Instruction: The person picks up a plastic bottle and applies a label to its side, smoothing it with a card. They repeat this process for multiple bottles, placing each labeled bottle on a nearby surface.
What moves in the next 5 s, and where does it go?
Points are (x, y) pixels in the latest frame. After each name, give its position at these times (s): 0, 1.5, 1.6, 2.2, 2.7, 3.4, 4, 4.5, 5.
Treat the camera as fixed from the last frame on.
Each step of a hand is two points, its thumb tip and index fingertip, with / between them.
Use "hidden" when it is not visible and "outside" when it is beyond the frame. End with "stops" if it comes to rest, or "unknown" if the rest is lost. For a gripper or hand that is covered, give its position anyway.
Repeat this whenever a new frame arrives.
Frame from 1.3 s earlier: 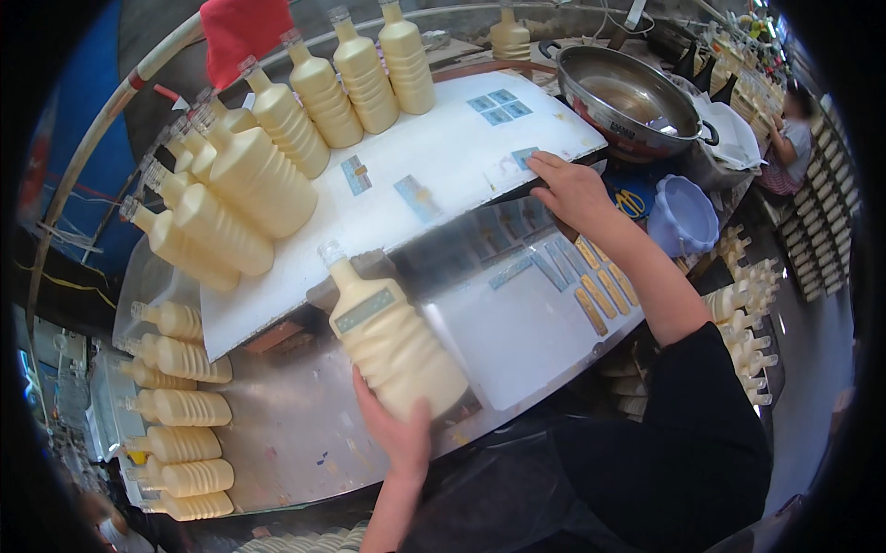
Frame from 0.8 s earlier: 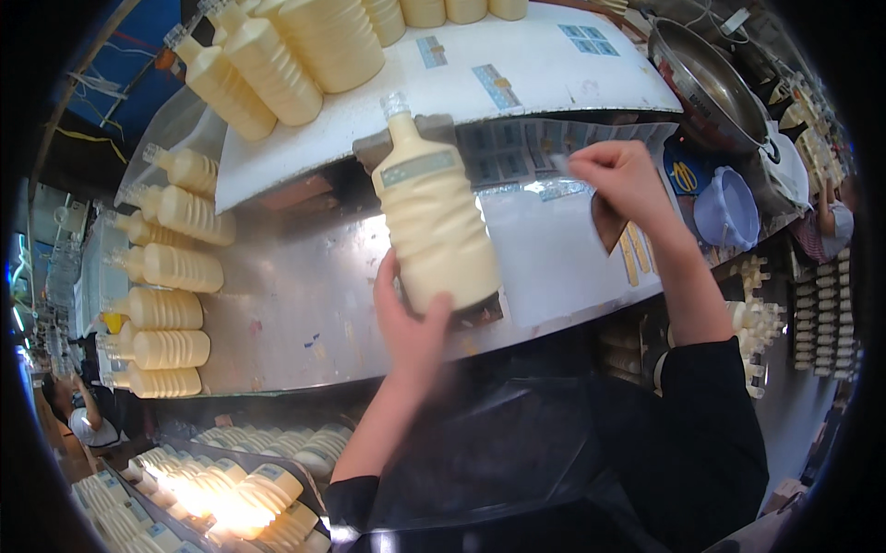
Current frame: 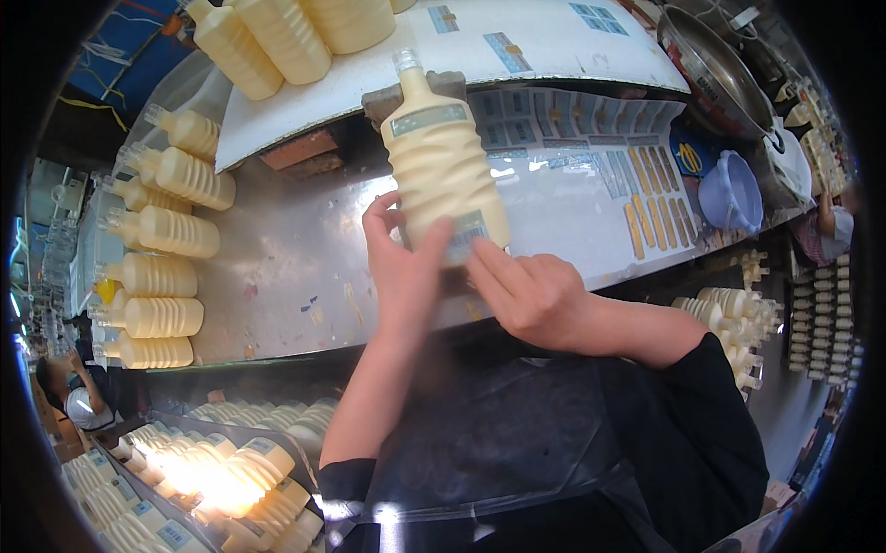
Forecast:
left hand: (443, 221)/(397, 197) (447, 246)/(396, 204) (447, 246)/(396, 204) (453, 250)/(395, 206) (458, 248)/(396, 206) (448, 247)/(395, 206) (452, 248)/(395, 206) (461, 250)/(396, 205) (462, 249)/(396, 205)
right hand: (492, 279)/(483, 255) (479, 235)/(499, 192) stops

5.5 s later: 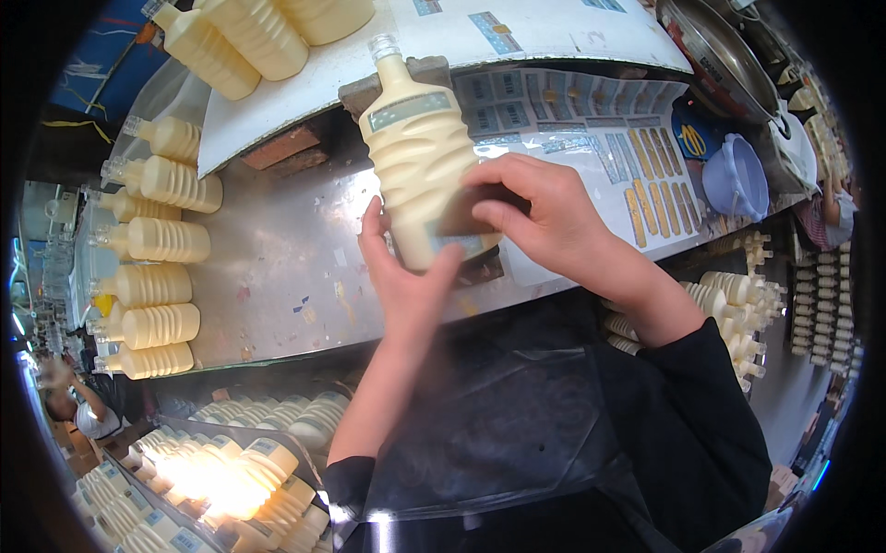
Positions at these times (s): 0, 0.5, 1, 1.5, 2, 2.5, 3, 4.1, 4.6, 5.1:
brown smoothing card: (475, 210) (456, 231) (469, 227) (479, 223) (482, 215) (460, 273) hidden (486, 241) (488, 228) (489, 215)
left hand: (452, 245)/(380, 202) (410, 230)/(384, 200) (381, 232)/(385, 201) (447, 231)/(375, 198) (415, 216)/(374, 194) (411, 217)/(381, 194) (399, 220)/(387, 200) (431, 241)/(378, 203) (369, 241)/(348, 209) (385, 240)/(376, 206)
right hand: (488, 203)/(476, 178) (494, 266)/(472, 252) (465, 298)/(438, 278) (486, 225)/(492, 191) (508, 234)/(498, 236) (475, 303)/(455, 294) (464, 306)/(434, 289) (502, 274)/(480, 273) (463, 298)/(441, 281) (490, 268)/(468, 259)

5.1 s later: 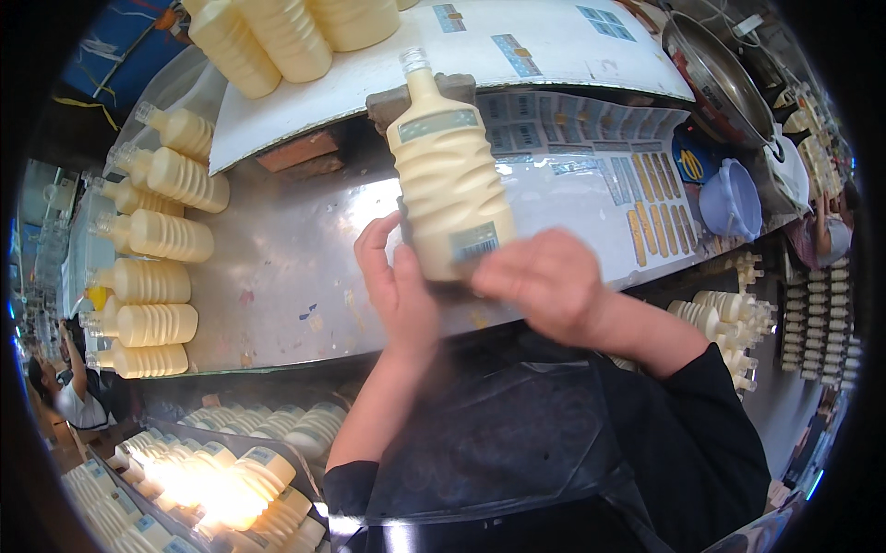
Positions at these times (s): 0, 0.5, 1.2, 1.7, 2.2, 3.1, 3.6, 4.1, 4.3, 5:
cream ribbed bottle: (448, 178) (447, 181) (446, 181) (447, 190) (444, 188) (441, 180) (434, 188) stops
brown smoothing card: (507, 230) (509, 219) (514, 132) (494, 125) (496, 125) (559, 189) (618, 134) (613, 277) (616, 278) (626, 282)
left hand: (403, 250)/(394, 216) (476, 261)/(400, 213) (393, 203)/(365, 173) (401, 139)/(399, 137) (447, 282)/(429, 231) (471, 274)/(435, 214) (428, 228)/(380, 181) (435, 235)/(377, 184) (438, 229)/(378, 178) (428, 230)/(370, 185)
right hand: (508, 280)/(489, 270) (510, 221)/(511, 190) (510, 126)/(507, 101) (499, 120)/(498, 96) (499, 123)/(497, 94) (548, 125)/(539, 127) (614, 84)/(617, 66) (601, 230)/(597, 213) (610, 235)/(609, 220) (631, 287)/(632, 260)

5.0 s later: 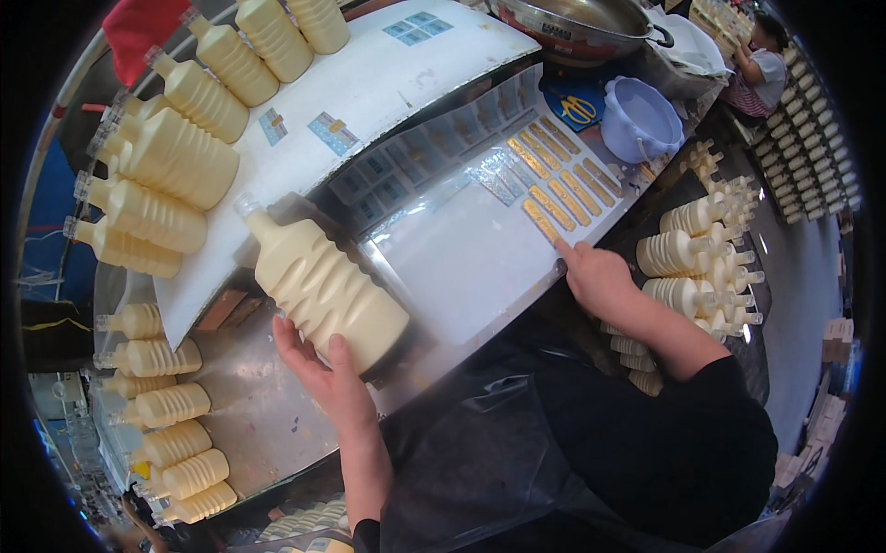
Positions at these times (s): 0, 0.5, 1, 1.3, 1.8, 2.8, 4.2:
brown smoothing card: (562, 268) (533, 305) (475, 371) (433, 329) (381, 276) (374, 287) (382, 273)
gold label strip: (541, 223) (548, 264) (364, 318) (328, 307) (287, 262) stops
left hand: (332, 337)/(277, 319) (383, 344)/(345, 322) (380, 317)/(356, 308) (319, 312)/(309, 309) (284, 281)/(286, 292) (281, 284)/(280, 298) (284, 263)/(272, 258)
right hand: (570, 271)/(557, 244) (550, 289)/(548, 283) (413, 324)/(375, 307) (365, 303)/(344, 286) (319, 239)/(326, 240) (318, 245)/(326, 240) (314, 235)/(315, 227)

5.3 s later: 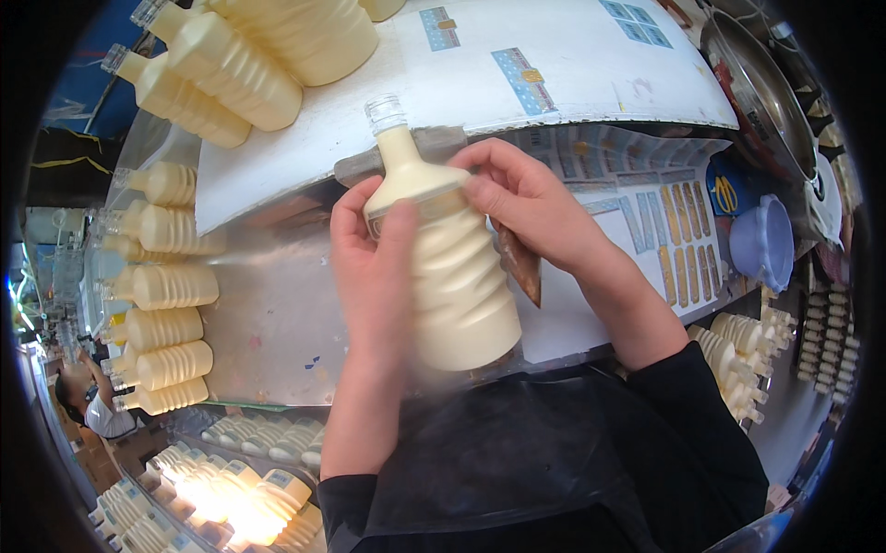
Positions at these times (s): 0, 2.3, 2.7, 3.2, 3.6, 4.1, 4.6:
brown smoothing card: (519, 263) (510, 270) (509, 270) (510, 265) (508, 262) (509, 260) (482, 194)
left hand: (404, 201)/(382, 183) (404, 200)/(384, 182) (407, 201)/(385, 181) (406, 201)/(385, 183) (402, 199)/(385, 183) (403, 198)/(387, 183) (379, 205)/(383, 181)
right hand: (465, 175)/(450, 171) (448, 195)/(455, 171) (445, 195)/(458, 174) (450, 185)/(453, 171) (452, 179)/(451, 172) (452, 177)/(448, 171) (492, 174)/(481, 141)

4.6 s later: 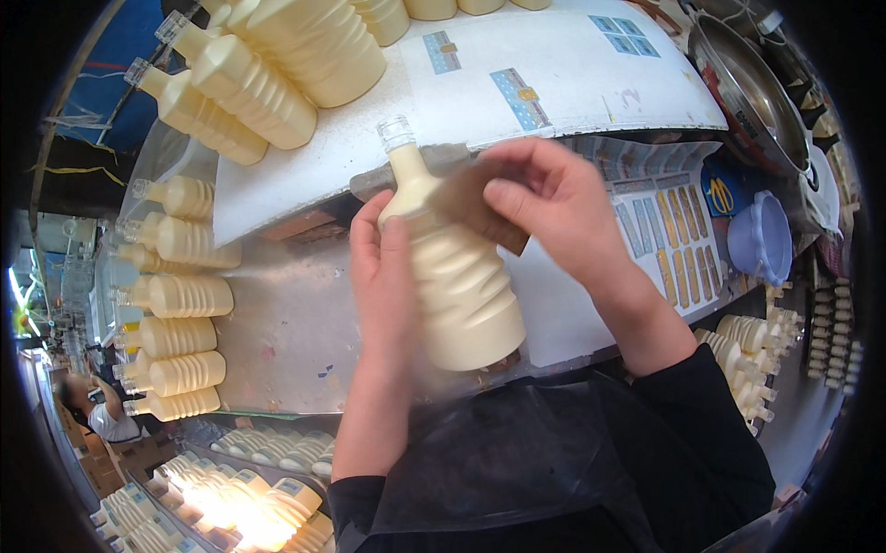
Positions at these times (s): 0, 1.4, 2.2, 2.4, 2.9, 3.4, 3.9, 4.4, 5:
brown smoothing card: (485, 205) (503, 277) (504, 277) (512, 274) (515, 273) (516, 273) (508, 274) (501, 275) (516, 269)
gold label strip: (422, 221) (426, 222) (427, 222) (434, 223) (443, 220) (443, 220) (433, 220) stops
left hand: (390, 217)/(394, 195) (385, 216)/(398, 203) (382, 213)/(396, 201) (373, 219)/(387, 204) (375, 226)/(388, 209) (394, 218)/(398, 206) (382, 215)/(402, 206) (382, 213)/(394, 203) (369, 218)/(403, 199)
right hand: (493, 185)/(482, 156) (444, 208)/(465, 186) (440, 203)/(471, 186) (453, 198)/(467, 186) (455, 202)/(472, 187) (457, 201)/(474, 187) (450, 202)/(466, 187) (449, 194)/(462, 181) (463, 197)/(456, 191)

